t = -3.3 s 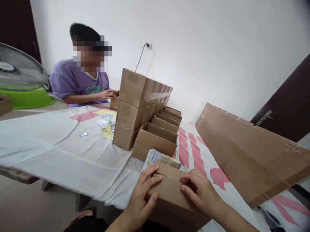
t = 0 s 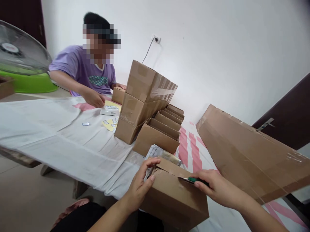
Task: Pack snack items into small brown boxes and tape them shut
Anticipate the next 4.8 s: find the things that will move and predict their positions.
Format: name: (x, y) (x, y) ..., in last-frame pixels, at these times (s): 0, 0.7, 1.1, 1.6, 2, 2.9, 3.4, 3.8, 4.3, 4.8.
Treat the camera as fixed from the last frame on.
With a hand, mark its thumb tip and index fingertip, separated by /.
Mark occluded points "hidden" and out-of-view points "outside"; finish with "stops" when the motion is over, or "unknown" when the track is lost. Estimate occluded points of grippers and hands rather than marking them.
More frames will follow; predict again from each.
small brown cardboard box: (174, 195) (175, 193) (176, 193) (175, 193) (176, 194) (179, 194) (183, 207) (182, 212) (184, 205) (189, 205)
green utility knife: (195, 181) (211, 206) (218, 219) stops
red snack packet: hidden hidden hidden hidden hidden hidden (178, 213) (178, 230) (184, 213) (190, 212)
left hand: (153, 174)/(158, 162) (153, 174)/(158, 162) (156, 178)/(158, 169) (156, 179)/(158, 169) (156, 178)/(158, 169) (156, 183)/(162, 174) (155, 200)/(158, 207) (161, 203)/(166, 215) (161, 201)/(168, 205) (164, 224)/(164, 222)
right hand: (196, 182)/(188, 182) (208, 207)/(204, 199) (210, 182)/(207, 178) (194, 175)/(192, 179) (218, 181)/(215, 181) (213, 217)/(209, 209) (221, 222)/(214, 204) outside/(198, 188) (206, 231)/(193, 219) outside/(189, 204)

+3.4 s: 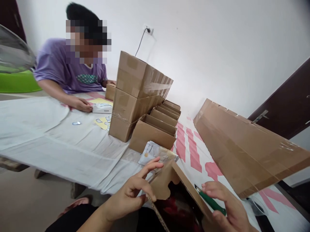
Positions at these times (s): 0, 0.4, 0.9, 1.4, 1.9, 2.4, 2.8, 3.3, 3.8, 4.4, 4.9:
small brown cardboard box: (179, 201) (178, 206) (180, 199) (185, 198) (186, 198) (189, 199) (187, 199) (182, 184) (177, 172) stops
red snack packet: (174, 208) (174, 224) (180, 207) (187, 205) (187, 200) (187, 195) (188, 192) (215, 147) (197, 200) (188, 197) (176, 206)
left hand: (150, 197)/(154, 203) (156, 199)/(162, 211) (156, 197)/(164, 200) (160, 219)/(159, 217) (161, 230)/(158, 161) (163, 229)/(156, 161) (162, 225)/(155, 159) unknown
right hand: (216, 212)/(210, 196) (197, 231)/(194, 181) (202, 222)/(188, 212) (199, 225)/(186, 198) (190, 202)/(189, 202) (193, 195)/(196, 203) (196, 185)/(197, 192) (239, 153)/(236, 154) (223, 188)/(220, 189) (209, 189)/(208, 192) (199, 195)/(197, 200)

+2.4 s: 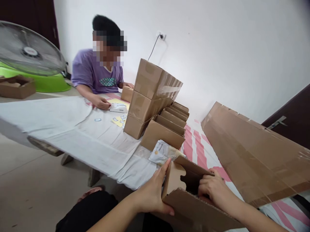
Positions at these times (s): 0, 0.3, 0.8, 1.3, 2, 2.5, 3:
small brown cardboard box: (196, 197) (195, 196) (190, 182) (185, 170) (187, 167) (186, 169) hidden
red snack packet: (195, 193) (195, 190) (225, 149) (204, 199) (195, 196) (183, 203) (172, 201)
right hand: (201, 194)/(203, 202) (204, 185)/(204, 191) (249, 156)/(246, 158) (231, 189)/(228, 191) (217, 190)/(215, 193) (206, 195)/(204, 200) (193, 191)/(192, 195)

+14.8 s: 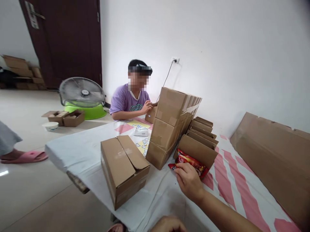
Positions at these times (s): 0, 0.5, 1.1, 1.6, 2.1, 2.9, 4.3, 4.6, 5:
small brown cardboard box: (124, 168) (124, 166) (202, 210) (208, 219) (210, 218) (215, 223) (215, 224) (214, 223) (217, 226)
right hand: (177, 175)/(173, 172) (117, 203)/(126, 167) outside/(223, 219) outside/(233, 228) outside/(245, 225) (274, 212)/(261, 202) (235, 210)/(231, 215) (225, 212)/(223, 216) (230, 218)/(227, 218)

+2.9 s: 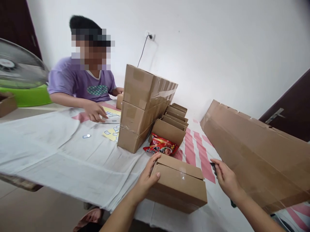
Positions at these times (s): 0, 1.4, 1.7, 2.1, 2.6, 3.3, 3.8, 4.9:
green utility knife: (221, 180) (222, 174) (216, 175) (219, 175) (223, 188) (228, 208) stops
right hand: (214, 166)/(209, 162) (190, 170)/(188, 174) (184, 173)/(182, 177) (187, 176)/(186, 177) (211, 177)/(205, 177) (209, 177)/(205, 177) (188, 166)/(186, 170) (188, 168)/(184, 171)

